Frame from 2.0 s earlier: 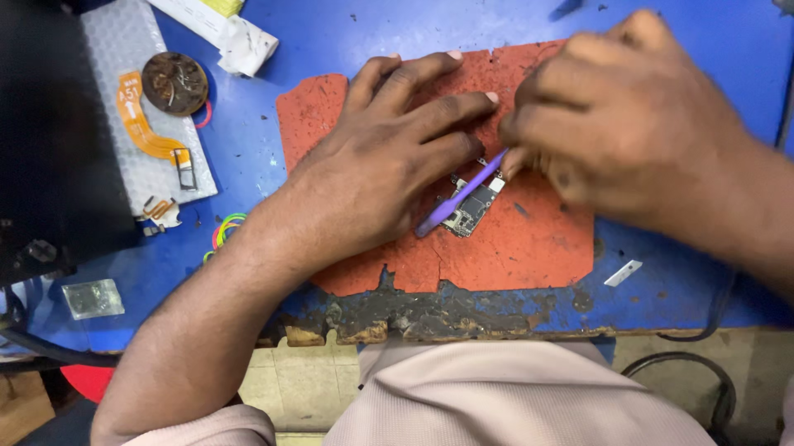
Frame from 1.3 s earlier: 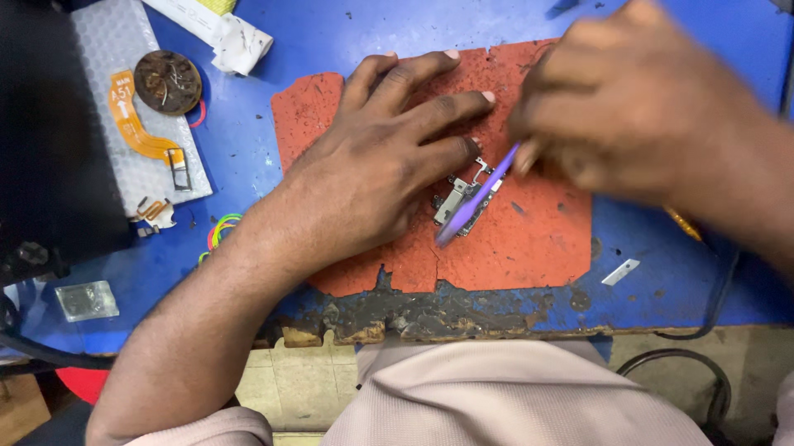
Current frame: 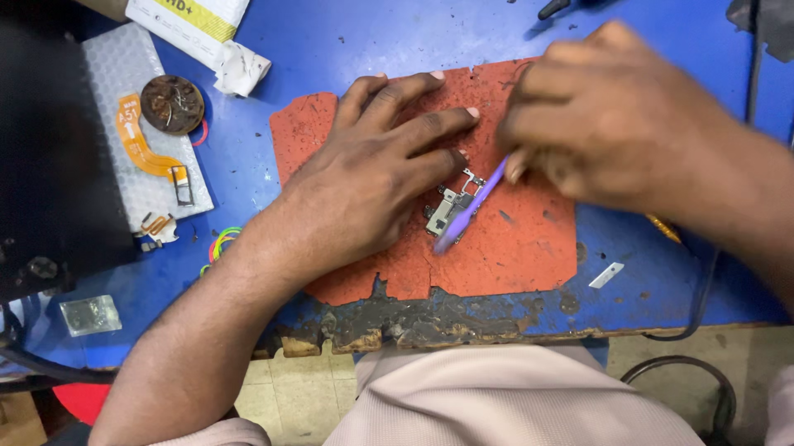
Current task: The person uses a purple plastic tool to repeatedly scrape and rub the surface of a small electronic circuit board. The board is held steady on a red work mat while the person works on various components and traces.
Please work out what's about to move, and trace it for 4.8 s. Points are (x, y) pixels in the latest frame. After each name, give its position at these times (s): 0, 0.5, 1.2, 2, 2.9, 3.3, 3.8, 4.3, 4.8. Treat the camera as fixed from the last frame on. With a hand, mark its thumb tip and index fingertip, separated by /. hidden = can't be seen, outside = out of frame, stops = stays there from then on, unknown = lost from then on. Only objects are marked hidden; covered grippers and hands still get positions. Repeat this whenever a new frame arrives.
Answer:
purple plastic brush: (480, 198) (508, 166) (517, 156) (491, 165) (506, 157) (508, 160) (489, 200) (506, 154) (474, 206)
right hand: (533, 165)/(520, 146) (550, 133)/(553, 107) (553, 121)/(552, 102) (544, 143)/(532, 111) (543, 118)/(538, 98) (532, 133)/(533, 112) (546, 168)/(525, 154) (536, 116)/(540, 88) (542, 174)/(519, 153)

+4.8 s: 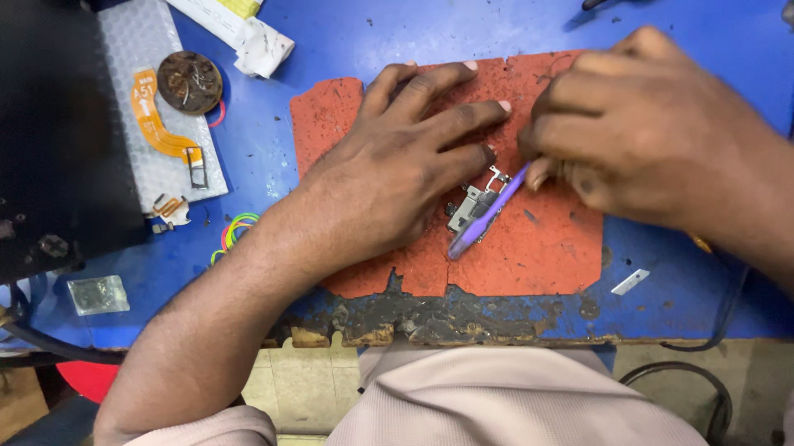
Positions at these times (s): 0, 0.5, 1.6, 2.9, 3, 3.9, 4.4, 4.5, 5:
purple plastic brush: (498, 204) (533, 153) (525, 165) (549, 152) (525, 178) (528, 154) (498, 193) (500, 196) (526, 151)
right hand: (571, 176)/(551, 152) (572, 127)/(563, 101) (585, 138)/(577, 109) (587, 118)/(575, 99) (588, 141)/(570, 118) (569, 116)/(577, 93) (562, 161)/(550, 143) (576, 163)/(551, 144) (575, 110)/(573, 96)

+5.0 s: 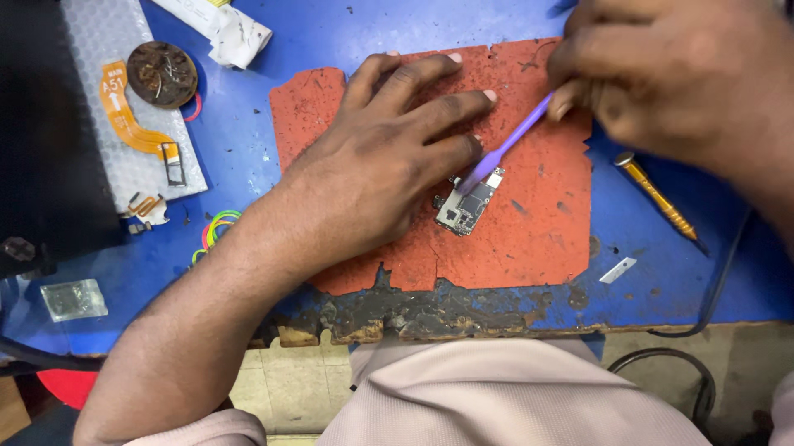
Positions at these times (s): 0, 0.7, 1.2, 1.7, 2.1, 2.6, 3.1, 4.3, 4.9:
purple plastic brush: (511, 139) (503, 153) (481, 188) (510, 140) (484, 183) (504, 151) (487, 175) (503, 166) (491, 176)
right hand: (559, 95)/(557, 80) (549, 132)/(547, 104) (552, 155)/(535, 134) (545, 94)/(556, 80) (569, 152)/(535, 128) (578, 118)/(550, 94) (557, 138)/(536, 119) (552, 127)/(544, 111) (562, 143)/(539, 121)

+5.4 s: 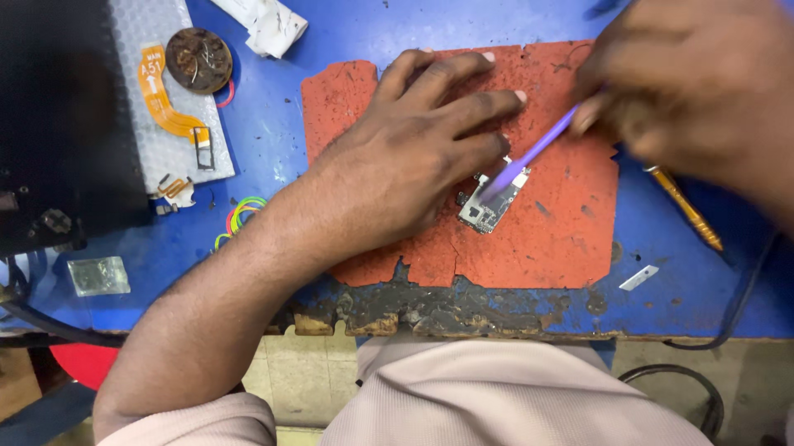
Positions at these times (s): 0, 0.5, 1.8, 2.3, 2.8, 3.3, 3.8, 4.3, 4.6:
purple plastic brush: (533, 151) (514, 185) (506, 191) (546, 136) (509, 190) (542, 151) (522, 186) (539, 165) (523, 186)
right hand: (580, 118)/(588, 90) (589, 146)/(575, 122) (570, 164)/(559, 140) (584, 105)/(587, 86) (577, 164)/(563, 140) (585, 105)/(584, 86) (597, 148)/(575, 127) (599, 124)/(587, 107) (601, 139)/(580, 121)

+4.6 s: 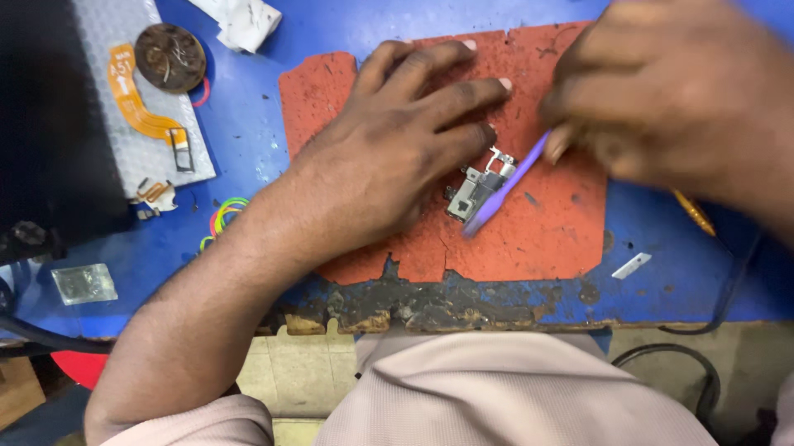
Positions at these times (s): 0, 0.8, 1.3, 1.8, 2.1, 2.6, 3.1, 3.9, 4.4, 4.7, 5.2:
purple plastic brush: (514, 180) (540, 137) (496, 190) (530, 135) (543, 127) (505, 191) (553, 134) (494, 189) (520, 134) (514, 140) (490, 182)
right hand: (591, 130)/(569, 112) (569, 100)/(564, 81) (562, 157)/(547, 139) (571, 88)/(559, 79) (575, 87)/(570, 86) (589, 134)/(559, 127) (586, 93)/(572, 83) (579, 139)/(552, 127) (559, 97)/(547, 82) (581, 85)/(555, 86) (571, 147)/(544, 117)

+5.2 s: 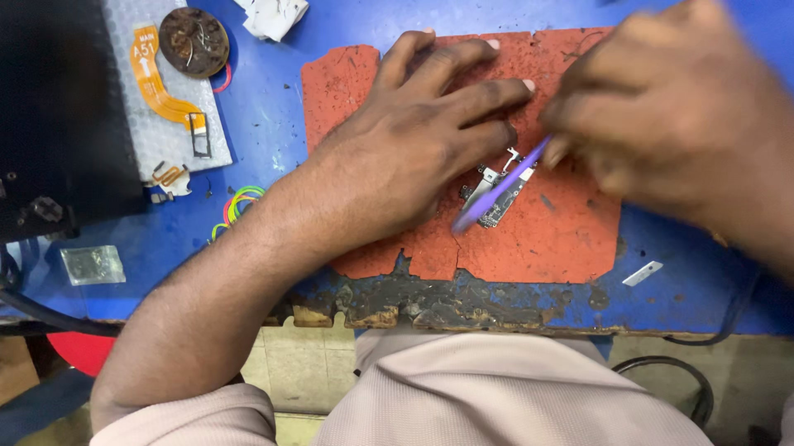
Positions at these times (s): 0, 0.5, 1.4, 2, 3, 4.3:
purple plastic brush: (507, 181) (537, 141) (499, 191) (510, 169) (549, 155) (556, 142)
right hand: (592, 149)/(567, 118) (589, 111)/(581, 91) (580, 152)/(551, 138) (591, 142)/(562, 124) (622, 110)/(608, 94) (625, 97)/(615, 82)

